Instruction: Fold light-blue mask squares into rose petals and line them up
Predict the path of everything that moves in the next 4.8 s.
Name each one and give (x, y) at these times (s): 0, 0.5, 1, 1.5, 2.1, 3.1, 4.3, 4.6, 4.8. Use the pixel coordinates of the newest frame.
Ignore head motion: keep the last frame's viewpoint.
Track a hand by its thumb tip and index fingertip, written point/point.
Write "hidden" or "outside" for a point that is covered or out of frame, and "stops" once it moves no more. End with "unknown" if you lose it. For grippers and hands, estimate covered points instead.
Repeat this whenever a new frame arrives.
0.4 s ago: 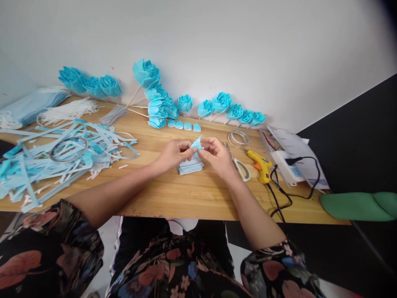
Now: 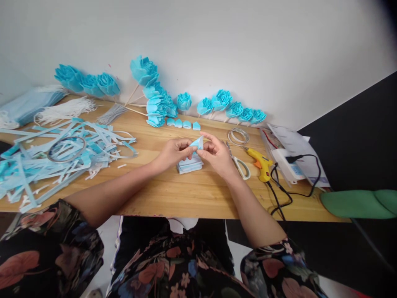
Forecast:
left hand: (199, 148)/(191, 156) (199, 149)/(192, 155) (199, 149)/(191, 154) (197, 152)/(190, 157) (201, 150)/(192, 155) (199, 148)/(191, 152) (195, 146)/(188, 148) stops
right hand: (197, 150)/(199, 134) (197, 151)/(196, 136) (196, 151)/(194, 140) (195, 147)/(194, 147) (201, 148)/(190, 144) (203, 143)/(196, 135) (235, 132)/(232, 125) (231, 150)/(229, 149) (232, 150)/(230, 150)

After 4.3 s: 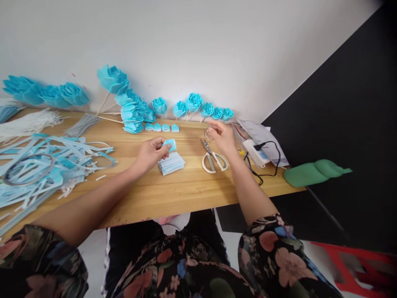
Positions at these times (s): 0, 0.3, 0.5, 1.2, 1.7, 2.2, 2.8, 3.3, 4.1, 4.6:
folded light-blue mask petal: (171, 145) (171, 146) (171, 146) (177, 152) (175, 151) (175, 151) (175, 155) (174, 152) (174, 150) (178, 154)
left hand: (173, 147)/(168, 150) (174, 148)/(169, 151) (173, 147)/(168, 150) (177, 152)/(173, 156) (178, 152)/(173, 156) (176, 149)/(172, 155) (181, 157)/(174, 160) (179, 154)/(171, 158) (180, 153)/(172, 159) (181, 156)/(176, 163)
right hand: (208, 130)/(205, 124) (209, 146)/(207, 146) (210, 146)/(208, 147) (187, 149)/(181, 149) (183, 153)/(176, 151) (184, 151)/(178, 148) (183, 150)/(179, 141) (208, 147)/(206, 144) (212, 141)/(209, 142) (191, 155)/(186, 153)

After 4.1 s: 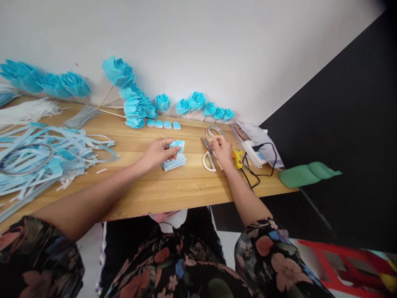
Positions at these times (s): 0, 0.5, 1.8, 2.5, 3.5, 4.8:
right hand: (214, 139)/(210, 140) (196, 151)/(190, 149) (189, 155)/(183, 150) (185, 145)/(183, 135) (209, 145)/(207, 142) (188, 141)/(186, 138)

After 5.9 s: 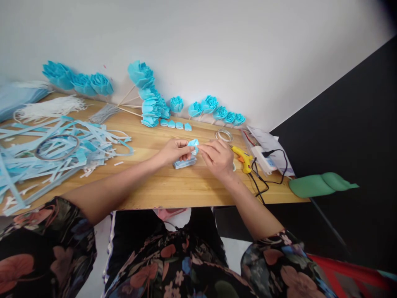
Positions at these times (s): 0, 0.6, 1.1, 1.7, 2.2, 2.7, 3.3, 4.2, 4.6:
folded light-blue mask petal: (194, 146) (194, 144) (191, 139) (188, 148) (193, 141) (194, 144) (197, 149) (196, 129) (195, 129)
left hand: (195, 148)/(190, 156) (197, 146)/(190, 152) (192, 137)/(187, 144) (192, 141)/(186, 144) (192, 140)/(188, 146) (192, 147)/(187, 151) (194, 150)/(189, 154) (182, 135)/(183, 144) (182, 135)/(182, 145)
right hand: (202, 150)/(196, 148) (204, 143)/(200, 133) (194, 141)/(191, 128) (192, 149)/(189, 134) (193, 148)/(191, 134) (197, 143)/(195, 132) (197, 151)/(195, 148) (197, 129)/(196, 121) (195, 132)/(193, 123)

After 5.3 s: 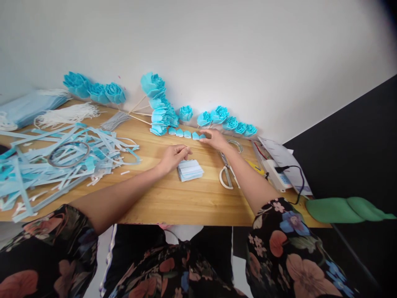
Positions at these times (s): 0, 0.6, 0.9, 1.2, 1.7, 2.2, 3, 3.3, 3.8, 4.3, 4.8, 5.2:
pleated light-blue mask square: (190, 168) (190, 168) (190, 168) (190, 168) (190, 168) (189, 170) (193, 149) (193, 146) (195, 152) (195, 153) (193, 154) (194, 151)
left hand: (190, 148)/(191, 156) (190, 148)/(191, 156) (190, 149)/(191, 157) (190, 148)/(191, 156) (191, 148)/(191, 157) (193, 151)/(194, 158) (195, 145)/(197, 154) (195, 147)/(195, 148) (199, 154)/(197, 152) (195, 154)/(197, 146) (195, 155)/(198, 148) (193, 157)/(195, 140)
right hand: (200, 140)/(198, 132) (197, 139)/(196, 133) (202, 141)/(202, 131) (202, 140)/(200, 132) (198, 156)/(194, 156) (196, 170)/(194, 171) (200, 156)/(196, 156) (211, 147)/(205, 138) (201, 157)/(199, 156) (201, 156)/(199, 159) (200, 156)/(200, 155) (199, 157)/(200, 143)

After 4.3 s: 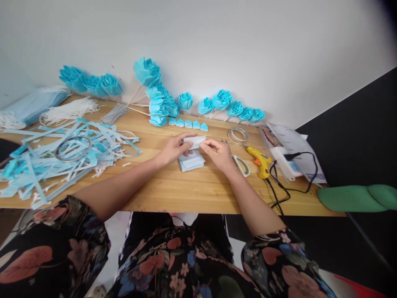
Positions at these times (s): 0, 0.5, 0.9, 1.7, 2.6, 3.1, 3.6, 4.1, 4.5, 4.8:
left hand: (194, 143)/(197, 135) (195, 144)/(198, 137) (193, 147)/(195, 129) (199, 145)/(193, 151) (193, 137)/(189, 146) (195, 140)/(190, 149) (195, 139)/(195, 141) stops
right hand: (201, 146)/(200, 148) (200, 145)/(200, 145) (199, 147)/(200, 132) (197, 147)/(198, 131) (196, 152)/(204, 124) (201, 148)/(192, 147) (199, 148)/(197, 147) (198, 149)/(196, 139) (196, 150)/(191, 148) (198, 146)/(197, 146)

